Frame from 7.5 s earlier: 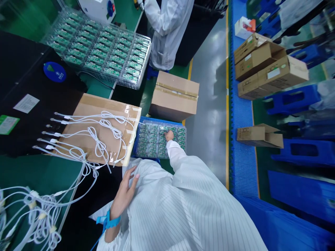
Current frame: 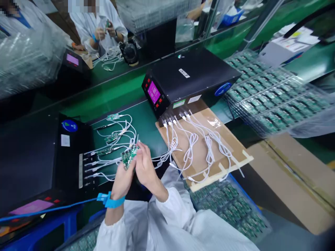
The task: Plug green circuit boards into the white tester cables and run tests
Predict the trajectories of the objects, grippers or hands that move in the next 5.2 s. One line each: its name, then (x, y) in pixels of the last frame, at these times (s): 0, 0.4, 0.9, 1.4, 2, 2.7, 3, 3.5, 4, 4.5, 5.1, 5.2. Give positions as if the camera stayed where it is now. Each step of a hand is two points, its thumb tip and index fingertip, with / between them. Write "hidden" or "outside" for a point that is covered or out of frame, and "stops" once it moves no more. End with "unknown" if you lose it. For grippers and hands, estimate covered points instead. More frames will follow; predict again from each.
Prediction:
bunch of green circuit boards: (130, 155) (115, 154) (112, 153) (110, 152) (110, 150) (121, 155) (106, 147) (104, 148) (103, 149) (102, 148) (107, 148) (110, 148)
white tester cable: hidden hidden (172, 146) (171, 146) (137, 148) (133, 147) (130, 148) (126, 154) (127, 154) (127, 153) (132, 168) (130, 170)
left hand: (138, 158)/(137, 152) (118, 148)/(120, 148) (116, 148)/(118, 146) (111, 148)/(117, 146) (112, 147)/(116, 146) (122, 152)/(126, 149) (111, 143)/(115, 143) (108, 146)/(113, 141) (108, 148)/(111, 140) (111, 146)/(114, 140) (113, 143)/(118, 142) (115, 144)/(121, 143)
right hand: (139, 151)/(136, 142) (178, 133)/(174, 133) (177, 130)/(174, 134) (176, 129)/(174, 130) (135, 145)/(136, 146) (125, 148)/(126, 150) (125, 151)/(124, 152) (120, 158)/(120, 156) (121, 157)/(120, 155) (122, 155)/(122, 149) (129, 149)/(128, 143) (126, 149)/(124, 144)

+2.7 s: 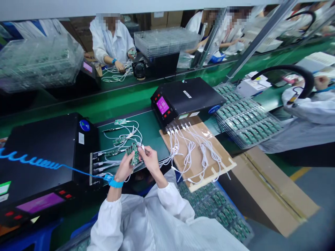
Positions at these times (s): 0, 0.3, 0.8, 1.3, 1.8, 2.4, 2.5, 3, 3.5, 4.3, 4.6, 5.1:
bunch of green circuit boards: (133, 154) (121, 146) (120, 146) (118, 147) (118, 146) (123, 147) (126, 146) (130, 147) (131, 147) (133, 146) (132, 142) (140, 149)
white tester cable: (143, 149) (141, 149) (137, 154) (137, 154) (137, 153) (142, 166) (142, 167) (142, 168) (142, 169) (142, 168) (143, 163) (152, 165)
green circuit board: hidden hidden hidden hidden hidden hidden hidden hidden hidden (143, 151) (144, 148) (149, 141)
left hand: (135, 151)/(137, 150) (126, 142)/(128, 143) (126, 144)/(126, 141) (126, 146)/(125, 140) (128, 145)/(127, 141) (130, 142)/(132, 142) (133, 143)/(134, 143) (137, 145)/(138, 147) (139, 146)/(139, 149) (144, 146)/(143, 151) (141, 140)/(140, 143) (148, 147)/(148, 149)
right hand: (138, 147)/(136, 150) (139, 150)/(135, 152) (134, 156)/(131, 155) (134, 155)/(131, 155) (135, 154)/(132, 149) (143, 148)/(140, 144) (141, 148)/(138, 144) (141, 147)/(139, 146) (142, 147)/(141, 148) (145, 147)/(142, 150) (151, 140)/(148, 139) (159, 151)/(155, 144)

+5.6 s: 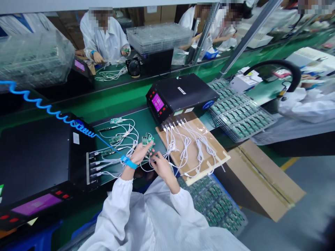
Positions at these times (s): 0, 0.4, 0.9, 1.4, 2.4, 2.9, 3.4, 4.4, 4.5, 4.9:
bunch of green circuit boards: (147, 142) (144, 140) (146, 142) (146, 143) (150, 145) (152, 145) (153, 146) (152, 143) (152, 142) (141, 144)
white tester cable: (153, 159) (158, 149) (156, 153) (158, 152) (162, 159) (162, 160) (162, 160) (160, 161) (159, 160) (155, 155)
green circuit board: hidden hidden hidden hidden hidden hidden hidden (160, 149) (160, 148) (158, 142)
left hand: (155, 141)/(153, 144) (151, 136)/(150, 141) (153, 137)/(153, 138) (155, 139)/(153, 140) (152, 136)/(156, 140) (160, 139)/(160, 142) (162, 140)/(160, 141) (163, 141)/(159, 142) (162, 139)/(159, 141) (145, 136)/(144, 139)
right hand: (151, 161)/(150, 159) (155, 151)/(154, 150) (156, 155)/(152, 155) (157, 154)/(153, 157) (166, 143)/(164, 139) (165, 142)/(163, 142) (165, 143)/(163, 143) (164, 142)/(161, 142) (163, 142)/(161, 141) (161, 136)/(160, 135)

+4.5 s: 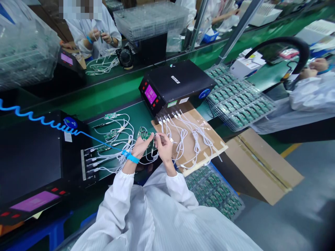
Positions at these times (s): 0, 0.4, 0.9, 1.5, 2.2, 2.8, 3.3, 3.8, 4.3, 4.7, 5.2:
bunch of green circuit boards: (146, 136) (135, 139) (134, 149) (149, 147) (155, 145) (153, 145) (155, 146) (161, 146) stops
white tester cable: (153, 154) (150, 149) (148, 147) stops
white tester cable: hidden hidden (181, 140) (172, 156) (175, 152) (174, 152) (175, 153) (175, 150) (174, 151) (174, 151) (178, 158)
green circuit board: (154, 142) (153, 136) (146, 135) stops
green circuit board: hidden hidden hidden hidden (167, 147) (166, 147) (166, 146) hidden hidden hidden (170, 156)
left hand: (155, 133)/(153, 135) (138, 130)/(138, 133) (140, 150)/(139, 141) (157, 148)/(155, 142) (165, 145)/(161, 141) (164, 145)/(159, 138) (166, 147)/(162, 143) (166, 143)/(171, 145) (170, 145)/(171, 146) stops
right hand: (157, 135)/(155, 135) (155, 130)/(155, 128) (154, 136)/(153, 129) (175, 164)/(169, 159) (177, 155)/(174, 154) (177, 155)/(174, 153) (178, 153)/(176, 151) (173, 144)/(170, 141) (173, 145)/(170, 145) (172, 146)/(169, 146) (182, 152)/(179, 144)

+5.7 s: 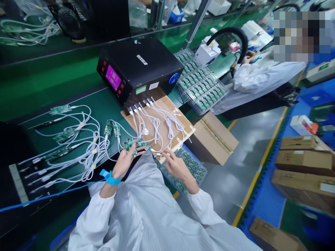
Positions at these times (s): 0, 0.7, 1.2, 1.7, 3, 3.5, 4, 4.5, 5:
bunch of green circuit boards: (131, 146) (134, 148) (136, 147) (153, 137) (146, 136) (151, 139) stops
white tester cable: (169, 142) (169, 146) (172, 144) (163, 147) (166, 142) (169, 144) (168, 145) (166, 145) (165, 146)
left hand: (136, 143)/(139, 140) (140, 145)/(141, 142) (139, 143)/(143, 141) (157, 131)/(156, 129) (159, 133)/(155, 131) (153, 133)/(160, 133) (160, 134)/(163, 139) (161, 136)/(163, 140) (162, 138)/(162, 142)
right hand: (168, 160)/(160, 152) (169, 154)/(166, 151) (172, 147)/(170, 148) (164, 149)/(161, 150) (172, 145)/(168, 142) (177, 135)/(173, 136) (166, 136)/(163, 133) (165, 137)/(162, 137) (163, 139)/(162, 138)

